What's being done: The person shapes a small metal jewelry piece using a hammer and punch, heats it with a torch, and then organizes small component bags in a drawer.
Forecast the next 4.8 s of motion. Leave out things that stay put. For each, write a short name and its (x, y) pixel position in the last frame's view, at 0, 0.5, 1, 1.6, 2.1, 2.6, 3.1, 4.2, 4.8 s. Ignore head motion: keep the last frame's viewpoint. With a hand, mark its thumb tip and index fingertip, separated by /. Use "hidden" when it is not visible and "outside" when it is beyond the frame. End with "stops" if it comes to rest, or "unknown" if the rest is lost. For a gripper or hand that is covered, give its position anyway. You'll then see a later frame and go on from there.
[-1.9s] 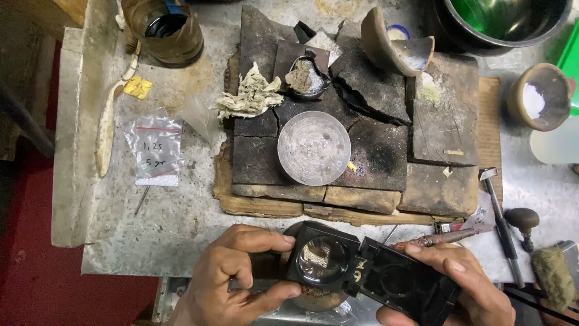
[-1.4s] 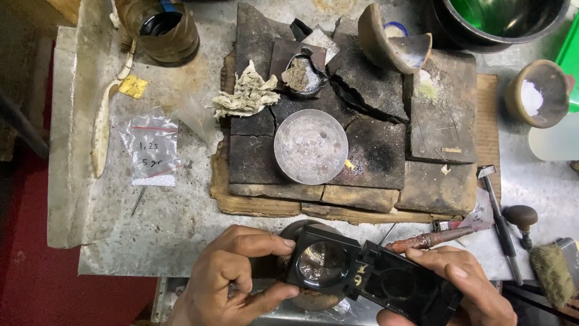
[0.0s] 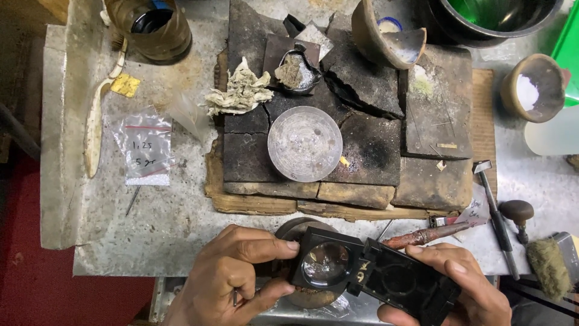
black folding magnifier: (365, 271) (366, 269) (366, 269) (366, 267) (365, 264) (365, 263) (365, 263) (362, 261) (362, 259)
left hand: (290, 284)/(246, 298) (291, 285)/(247, 298) (291, 284)/(248, 297) (290, 283)/(248, 297) (290, 283)/(243, 299) (292, 282)/(244, 298) (290, 283)/(245, 291) (289, 280)/(248, 280) (289, 280)/(241, 287)
right hand: (380, 314)/(455, 259) (382, 314)/(458, 260) (385, 313)/(456, 261) (386, 313)/(453, 261) (383, 312)/(453, 260) (383, 310)/(454, 258) (382, 310)/(454, 261) (379, 309)/(450, 255) (375, 304)/(449, 246)

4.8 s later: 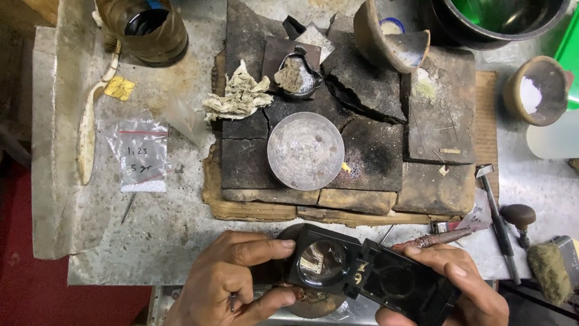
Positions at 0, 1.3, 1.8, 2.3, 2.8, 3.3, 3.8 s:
black folding magnifier: (364, 271) (351, 278) (346, 275) (345, 283) (349, 281) (342, 280) outside
left hand: (288, 292)/(240, 300) (291, 300)/(239, 314) (288, 295)/(244, 291) (285, 302)/(238, 302) (290, 298)/(236, 309) (289, 293)/(242, 298) (197, 251)/(210, 246)
right hand: (376, 315)/(453, 259) (458, 270)/(420, 261) (463, 274)/(420, 265) (459, 274)/(419, 263) (459, 269)/(417, 260) (359, 306)/(369, 257) (573, 196)/outside

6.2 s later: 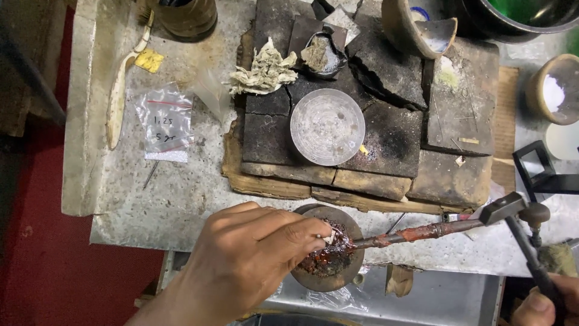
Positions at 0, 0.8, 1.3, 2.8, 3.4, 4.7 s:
small black-handled hammer: (530, 256) (505, 263) (463, 277) (406, 288) stops
left hand: (321, 242)/(325, 229) (322, 238)/(323, 227) (321, 237)/(323, 228) (311, 241)/(320, 233) (315, 242)/(318, 233) (307, 236)/(319, 235)
right hand: (533, 290)/(537, 277) (515, 285)/(509, 281) (468, 290)/(477, 282) (437, 302)/(434, 262) (441, 299)/(436, 263) (443, 299)/(437, 263)

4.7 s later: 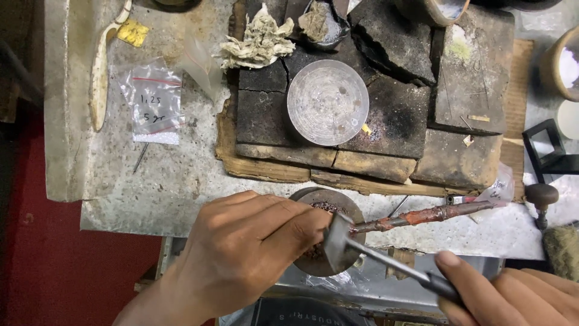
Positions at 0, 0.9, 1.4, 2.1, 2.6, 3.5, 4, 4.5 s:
small black-handled hammer: (412, 273) (424, 275) (410, 270) (419, 273) (446, 301) (527, 276) (563, 243) hidden
left hand: (311, 223)/(324, 222) (323, 225)/(324, 222) (324, 225)/(323, 217) (327, 227)/(325, 221) (326, 230)/(331, 224) (326, 231)/(321, 220) (318, 224)/(323, 218) (313, 224)/(319, 210)
right hand: (450, 286)/(445, 249) (457, 283)/(459, 245) (444, 287)/(440, 246) (452, 283)/(451, 246) (452, 313)/(463, 258) (535, 265)/(526, 272) outside unknown

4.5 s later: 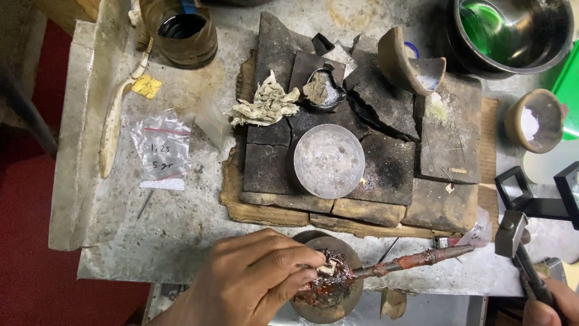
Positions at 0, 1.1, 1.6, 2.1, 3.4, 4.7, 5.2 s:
small black-handled hammer: hidden (524, 278) hidden hidden (437, 300) (433, 312) (439, 303)

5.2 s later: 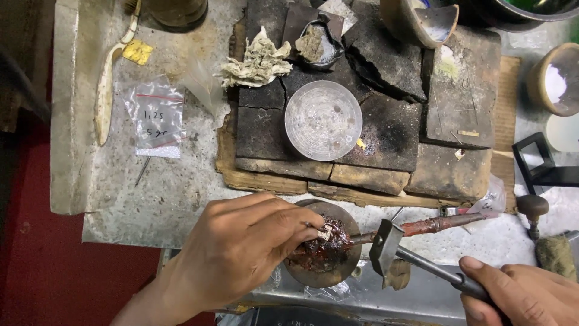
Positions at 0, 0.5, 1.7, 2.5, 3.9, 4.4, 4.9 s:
small black-handled hammer: (448, 276) (438, 272) (444, 270) (419, 270) (525, 244) (541, 259) (539, 261)
small thin metal punch: (316, 228) (313, 230) hidden hidden (317, 221) (330, 225) (328, 222)
left hand: (316, 234)/(313, 219) (310, 232)/(315, 224) (311, 230)/(322, 225) (322, 231)/(315, 235) (314, 222)/(324, 211) (330, 230)/(336, 219) (330, 224)/(333, 221)
right hand: (485, 288)/(464, 250) (462, 288)/(458, 246) (482, 299)/(475, 249) (446, 291)/(441, 249) (527, 256)/(518, 243) (546, 270)/(531, 256) (542, 274)/(529, 260)

